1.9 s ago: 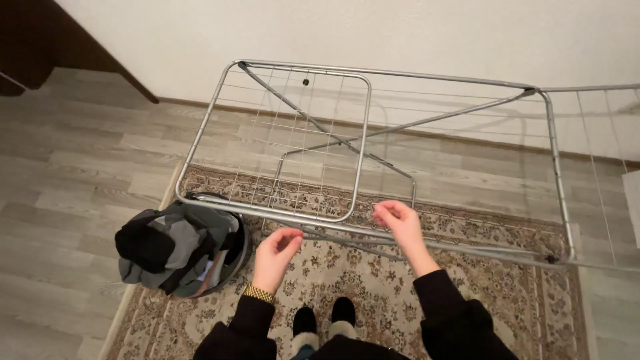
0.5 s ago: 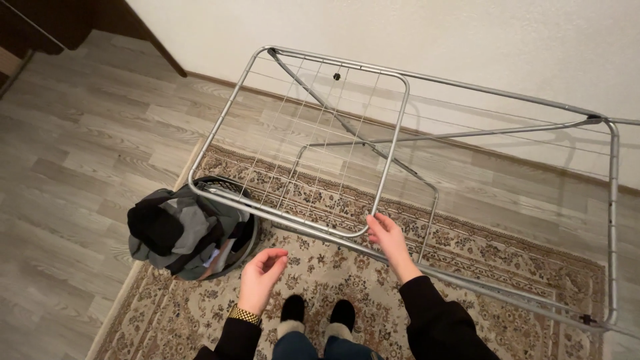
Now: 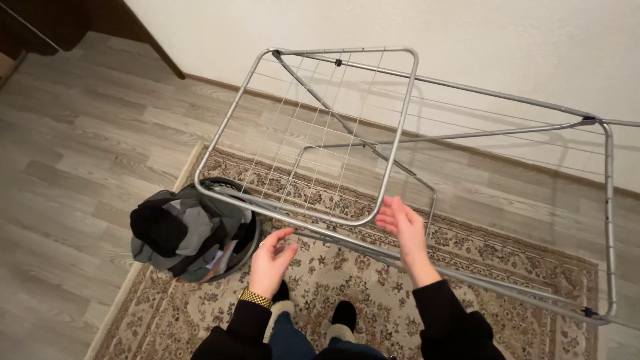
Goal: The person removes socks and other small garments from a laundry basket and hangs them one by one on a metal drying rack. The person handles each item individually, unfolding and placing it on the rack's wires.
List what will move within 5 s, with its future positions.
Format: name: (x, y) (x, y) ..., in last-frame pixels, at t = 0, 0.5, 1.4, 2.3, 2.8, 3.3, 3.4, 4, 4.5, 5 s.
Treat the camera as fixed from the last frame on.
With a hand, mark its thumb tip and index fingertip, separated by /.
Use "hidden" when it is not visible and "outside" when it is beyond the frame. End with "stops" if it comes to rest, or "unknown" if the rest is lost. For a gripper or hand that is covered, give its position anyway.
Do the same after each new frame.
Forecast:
metal drying rack wing: (314, 135) (280, 93) (167, 67) (169, 99) (178, 102) stops
black ankle sock: (166, 230) (166, 230) (166, 230) (166, 230) (166, 230) (166, 230) (166, 230) (166, 230) (166, 224) (163, 213)
left hand: (295, 245)/(293, 230) (257, 199)/(243, 168) (141, 146)/(140, 134) (128, 155)/(129, 154) (136, 164)/(136, 157) (166, 203)/(172, 198) (177, 222)/(183, 218) (181, 249)/(184, 241) (171, 238)/(174, 239) (154, 221)/(166, 220)
right hand: (393, 201)/(381, 202) (361, 153)/(335, 140) (234, 157)/(227, 155) (237, 174)/(233, 174) (248, 181)/(242, 182) (238, 195)/(235, 195) (243, 200)/(239, 199) (246, 212)/(244, 212) (236, 209)/(234, 209) (217, 211)/(214, 210)

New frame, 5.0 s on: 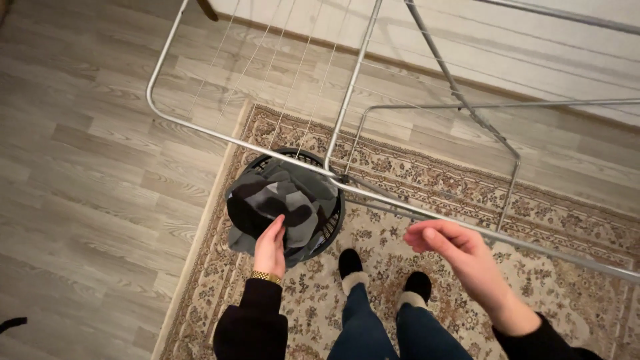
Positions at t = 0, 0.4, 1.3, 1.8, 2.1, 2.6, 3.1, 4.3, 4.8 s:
black ankle sock: (280, 209) (352, 247) outside outside outside (467, 213) (331, 135) (301, 123) (304, 137)
left hand: (277, 222)/(281, 215) (311, 230)/(317, 209) (488, 253)/(483, 257) (497, 218)/(498, 211) (455, 210)/(453, 193) (344, 173)/(347, 168) (285, 133)/(278, 130) (314, 150)/(314, 133) (336, 168)/(320, 146)
right hand: (423, 236)/(408, 230) (392, 258)/(372, 256) (534, 243)/(498, 211) (575, 256)/(558, 239) (550, 244)/(538, 227) (453, 199)/(452, 201) (356, 158)/(359, 158) (356, 148)/(356, 155) (366, 154)/(361, 163)

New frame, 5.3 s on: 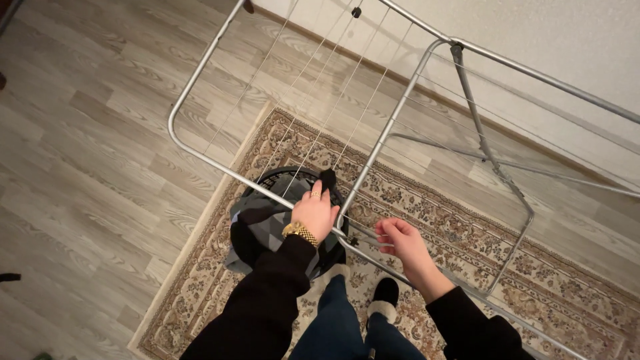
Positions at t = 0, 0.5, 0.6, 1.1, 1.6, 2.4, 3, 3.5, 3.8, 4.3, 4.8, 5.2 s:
black ankle sock: (248, 245) (248, 245) (248, 245) (248, 245) (253, 241) (272, 259) (347, 268) (411, 316) (418, 273) (371, 168) (354, 145) (356, 144)
left hand: (339, 211)/(326, 191) (335, 215)/(336, 200) (332, 223)/(335, 211) (301, 257)/(301, 248) (267, 256)/(260, 251) (250, 277)/(255, 269) (312, 290)/(318, 266) (400, 305)/(396, 254) (385, 298)/(378, 282) (319, 146)/(311, 143) (317, 121)/(311, 121) (307, 121)/(300, 115)
right hand: (383, 222)/(376, 226) (382, 230)/(376, 234) (382, 232)/(376, 237) (378, 256)/(373, 260) (371, 258)/(366, 264) (340, 273)/(336, 272) (374, 278)/(369, 267) (424, 296)/(412, 274) (449, 249)/(447, 224) (410, 178)/(413, 170) (388, 162)/(393, 160) (390, 158)/(401, 159)

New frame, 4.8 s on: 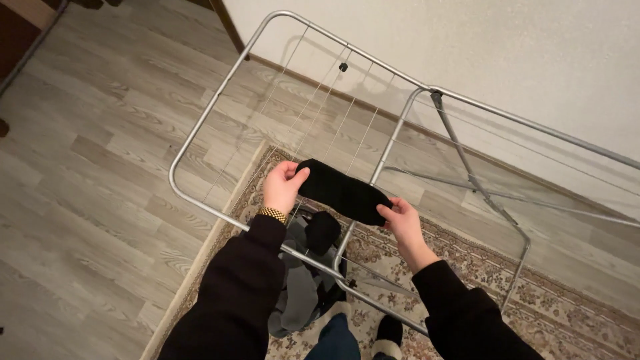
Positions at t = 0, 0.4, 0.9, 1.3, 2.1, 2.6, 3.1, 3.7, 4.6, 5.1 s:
plain gray ankle sock: (300, 293) (300, 293) (300, 293) (300, 293) (300, 293) (300, 293) (300, 293) (297, 286) (318, 342) outside
left hand: (307, 170)/(301, 170) (297, 171)/(291, 165) (327, 190)/(332, 175) (309, 183)/(328, 181) (316, 188)/(331, 193) (294, 207)/(318, 201) (287, 276)/(294, 274) (300, 308)/(294, 304) (295, 359)/(297, 348) outside
right hand: (376, 206)/(382, 204) (378, 203)/(389, 202) (378, 208)/(382, 196) (340, 221)/(359, 203) (328, 201)/(341, 192) (345, 226)/(342, 214) (362, 273)/(351, 268) (369, 302)/(358, 299) (378, 353)/(367, 343) outside/(406, 344)

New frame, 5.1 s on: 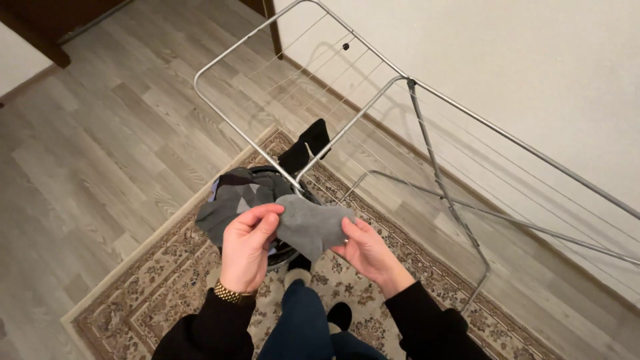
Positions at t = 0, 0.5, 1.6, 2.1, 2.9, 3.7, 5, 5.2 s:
plain gray ankle sock: (313, 226) (332, 168) (336, 118) (338, 111) stops
left hand: (278, 215)/(279, 207) (305, 147)/(301, 135) (317, 98)/(323, 95) (317, 86)/(316, 73) (333, 85)/(333, 102) (330, 88)/(333, 105) (255, 209)/(258, 210) (263, 233)/(263, 230)
right hand: (340, 216)/(330, 212) (358, 165)/(355, 168) (351, 123)/(355, 130) (368, 117)/(370, 124) (363, 97)/(353, 111) (357, 104)/(348, 114) (339, 173)/(330, 176) (335, 177)/(327, 180)

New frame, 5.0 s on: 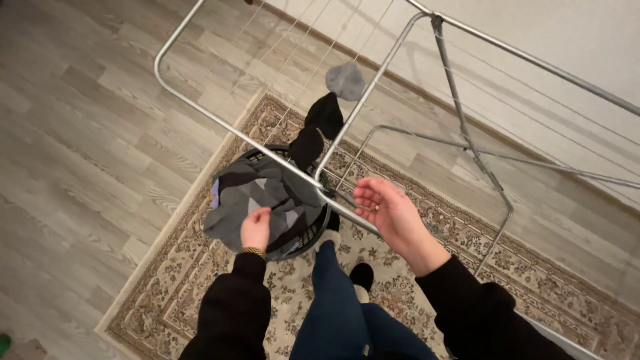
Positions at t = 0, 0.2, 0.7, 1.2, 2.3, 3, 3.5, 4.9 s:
gray argyle sock: (287, 220) (287, 220) (278, 222) (273, 222) (367, 231) (434, 203) (436, 214) (451, 170)
left hand: (266, 210)/(269, 209) (279, 229)/(278, 224) (271, 238)/(267, 228) (264, 239)/(261, 237) (327, 252)/(341, 238) (418, 197)/(420, 153) (440, 200)/(433, 180) (476, 106)/(431, 136)
right hand: (372, 180)/(359, 183) (367, 185)/(356, 188) (371, 194)/(360, 196) (369, 196)/(357, 198) (394, 192)/(350, 196) (441, 161)/(418, 162) (448, 166)/(420, 177) (463, 189)/(413, 162)

